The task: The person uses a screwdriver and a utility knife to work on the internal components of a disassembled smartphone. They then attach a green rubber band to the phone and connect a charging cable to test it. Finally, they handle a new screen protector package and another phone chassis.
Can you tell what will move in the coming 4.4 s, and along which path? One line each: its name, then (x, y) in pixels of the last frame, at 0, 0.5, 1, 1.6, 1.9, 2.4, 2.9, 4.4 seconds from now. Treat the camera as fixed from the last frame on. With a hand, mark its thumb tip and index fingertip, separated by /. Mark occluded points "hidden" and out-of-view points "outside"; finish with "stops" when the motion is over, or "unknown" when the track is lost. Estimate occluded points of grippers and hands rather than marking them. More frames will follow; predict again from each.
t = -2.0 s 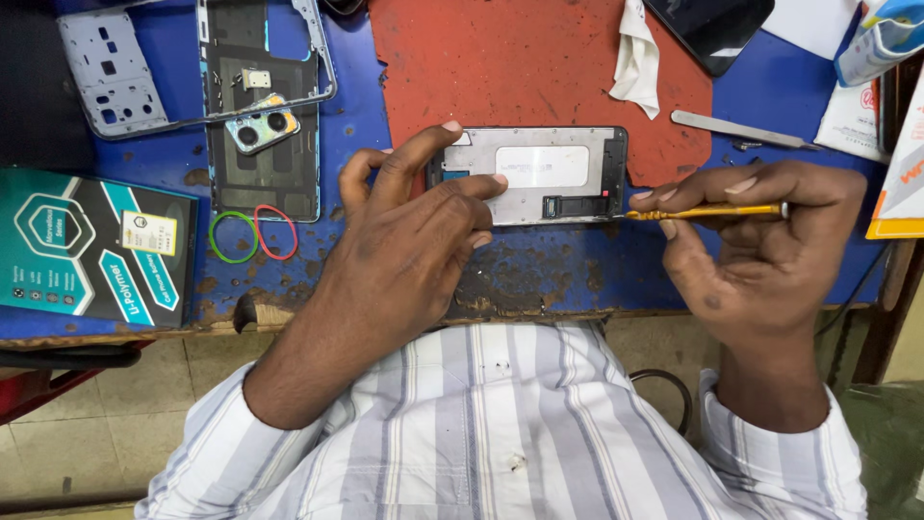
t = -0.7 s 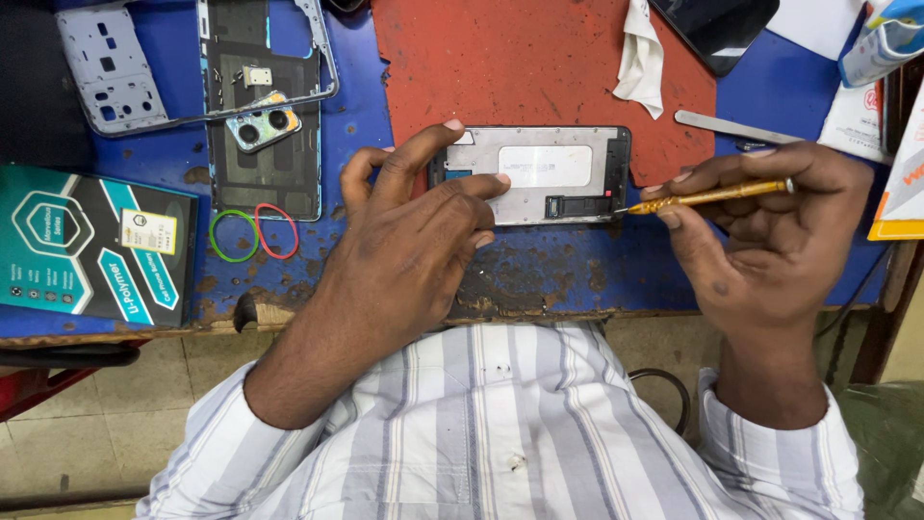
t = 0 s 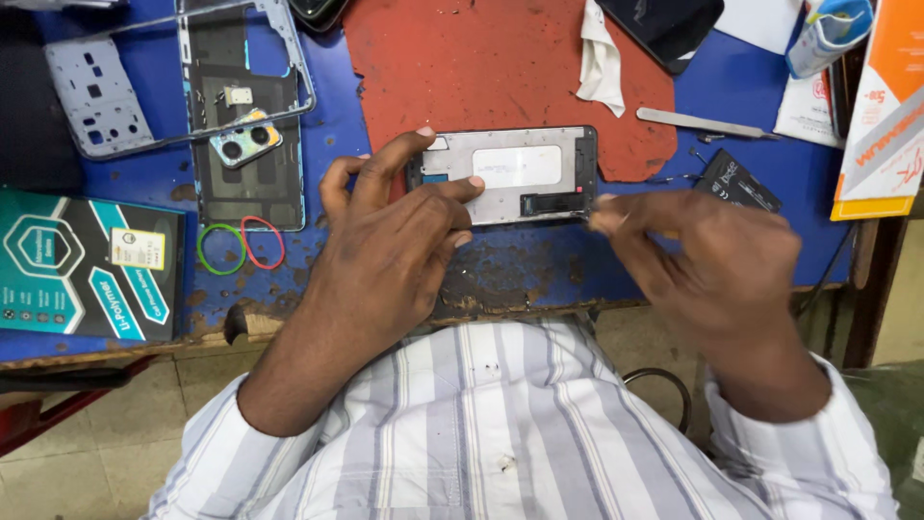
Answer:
gold-handled precision blade tool: (657, 221) (662, 216) (655, 216) (647, 221) (670, 211) (636, 243) (627, 244) (666, 155)
left hand: (456, 236)/(460, 229) (462, 233)/(462, 225) (465, 232)/(464, 221) (470, 230)/(471, 216) (463, 230)/(466, 217) (509, 257)/(495, 247) (510, 246)/(494, 235) (477, 236)/(460, 116)
right hand: (599, 226)/(634, 214) (604, 222)/(639, 206) (597, 217)/(631, 194) (591, 213)/(625, 198) (615, 202)/(680, 182) (599, 247)/(686, 236) (587, 240)/(670, 234) (637, 156)/(689, 123)

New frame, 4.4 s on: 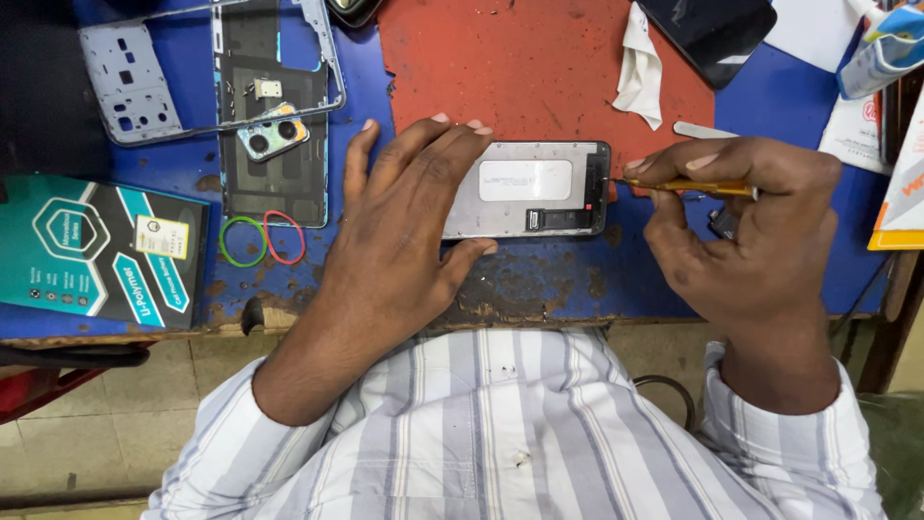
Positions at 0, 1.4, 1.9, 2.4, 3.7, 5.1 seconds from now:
gold-handled precision blade tool: (690, 186) (678, 182) (681, 178) (674, 180) outside (576, 206)
left hand: (490, 251)/(484, 132) (490, 252)/(478, 128) (491, 251)/(478, 129) (490, 253)/(484, 133) (439, 182)/(438, 179) (474, 211)/(468, 203)
right hand: (659, 183)/(717, 157) (624, 175)/(677, 162) (639, 178)/(678, 167) (629, 178)/(688, 158) (594, 13)/outside (535, 212)/(617, 165)

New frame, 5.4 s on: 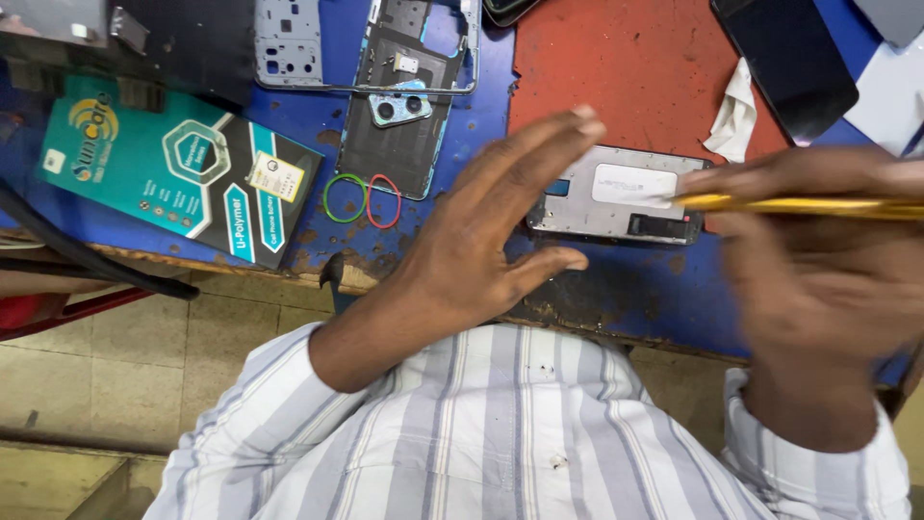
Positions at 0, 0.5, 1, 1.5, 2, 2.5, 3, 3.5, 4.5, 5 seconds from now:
gold-handled precision blade tool: (794, 207) (852, 212) (646, 245) (619, 242) (618, 234) (627, 233) (618, 228) (596, 239) (788, 152) (788, 152)
left hand: (582, 265)/(584, 142) (549, 238)/(563, 113) (551, 236)/(560, 110) (543, 231)/(556, 109) (547, 228)/(554, 107) (545, 227)/(555, 108) (545, 226)/(554, 106) (549, 232)/(555, 111) (444, 237)/(467, 233) (451, 175)/(466, 156)
right hand: (736, 205)/(802, 169) (815, 199)/(845, 196) (623, 243)/(662, 242) (587, 244)/(619, 252) (575, 251)/(609, 232) (584, 237)/(606, 232) (567, 232)/(594, 214) (562, 249)/(592, 230) outside unknown

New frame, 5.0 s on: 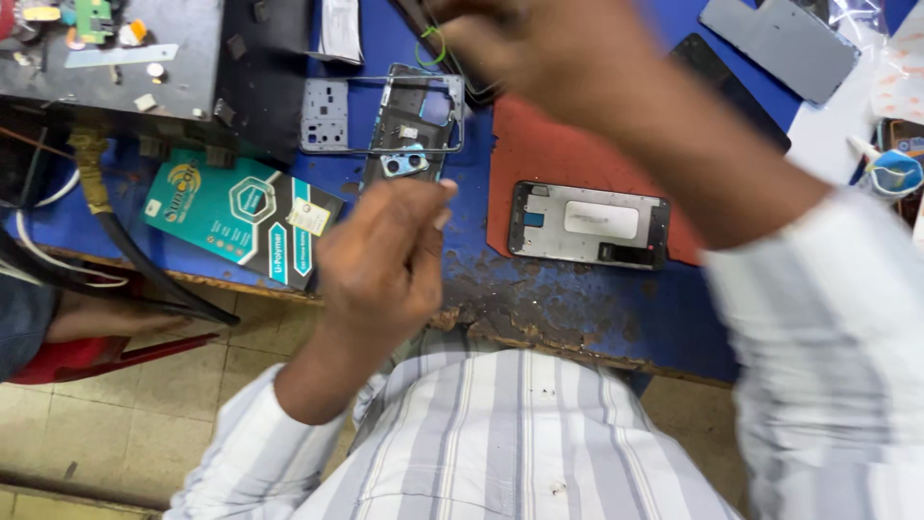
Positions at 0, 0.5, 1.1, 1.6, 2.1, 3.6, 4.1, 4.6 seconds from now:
black glue tube with white and yellow label: (341, 29) (449, 178) (572, 349) (585, 280) (609, 250) (595, 219) (607, 226) (639, 237)
small black glue cap: hidden hidden (525, 351) (525, 276) (529, 249) hidden hidden hidden
left hand: (435, 208)/(443, 191) (397, 225)/(356, 186) (571, 368)/(553, 343) (521, 283)/(517, 264) (535, 263)/(521, 240) (558, 303)/(541, 292) (560, 298)/(545, 284) (557, 297)/(545, 285)

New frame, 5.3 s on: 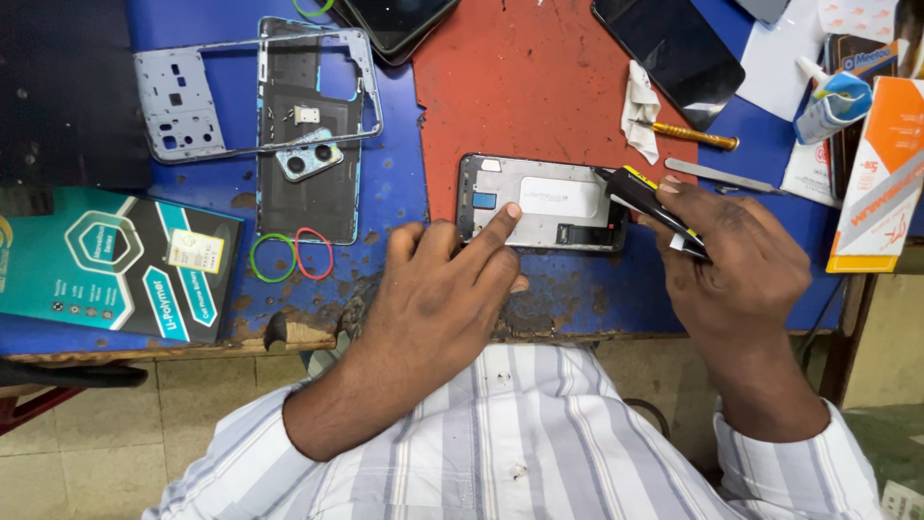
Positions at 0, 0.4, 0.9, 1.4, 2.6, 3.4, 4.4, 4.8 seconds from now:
black glue tube with white and yellow label: (657, 211) (679, 210) (686, 212) (676, 238) (576, 183) (534, 208) (534, 248) (541, 263)
left hand: (519, 286)/(499, 273) (521, 285)/(500, 272) (517, 252)/(519, 234) (521, 249)/(519, 237) (517, 300)/(497, 292) (502, 302)/(498, 292) (491, 185)/(477, 191) (496, 192)/(483, 188)
right hand: (651, 212)/(671, 189) (677, 211)/(697, 189) (702, 241)/(698, 196) (707, 277)/(696, 225) (571, 195)/(588, 165) (536, 217)/(539, 188) (542, 262)/(541, 231) (550, 275)/(545, 245)

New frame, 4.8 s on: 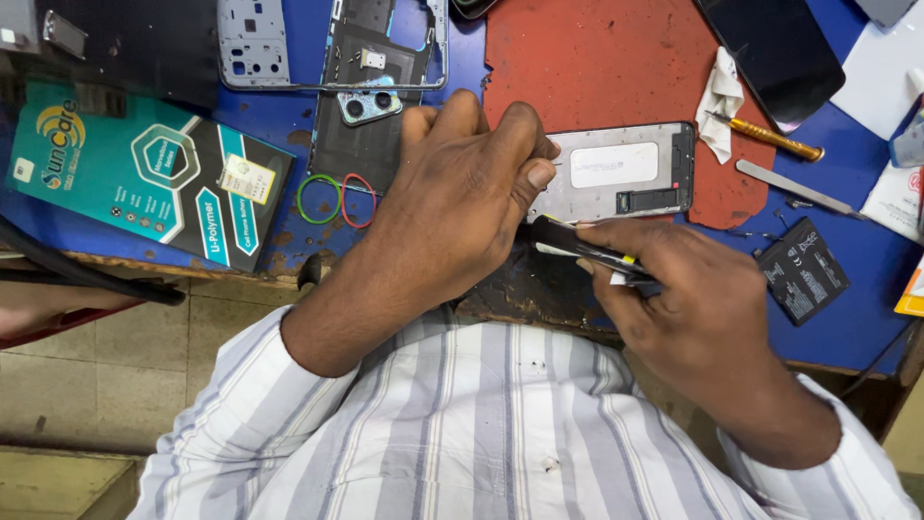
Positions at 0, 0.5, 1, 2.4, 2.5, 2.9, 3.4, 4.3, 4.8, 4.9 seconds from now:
black glue tube with white and yellow label: (586, 250) (602, 219) (631, 214) (742, 208) (744, 210) (773, 208) (780, 173) (748, 261) (705, 265) (705, 267)
small black glue cap: hidden hidden hidden hidden hidden hidden hidden (627, 229) (680, 281) (681, 282)
left hand: (554, 166)/(541, 161) (555, 169)/(541, 157) (552, 175)/(538, 155) (541, 178)/(524, 171) (542, 180)/(521, 172) (541, 181)/(514, 179) (547, 182)/(514, 179) (616, 235)/(630, 210) (670, 286)/(672, 266) (671, 287)/(671, 267)
right hand: (593, 265)/(594, 231) (640, 243)/(598, 200) (668, 227)/(618, 186) (796, 217)/(741, 176) (797, 220)/(744, 177) (830, 206)/(773, 174) (835, 168)/(773, 137) (774, 282)/(769, 249) (726, 278)/(712, 238) (726, 278)/(713, 238)

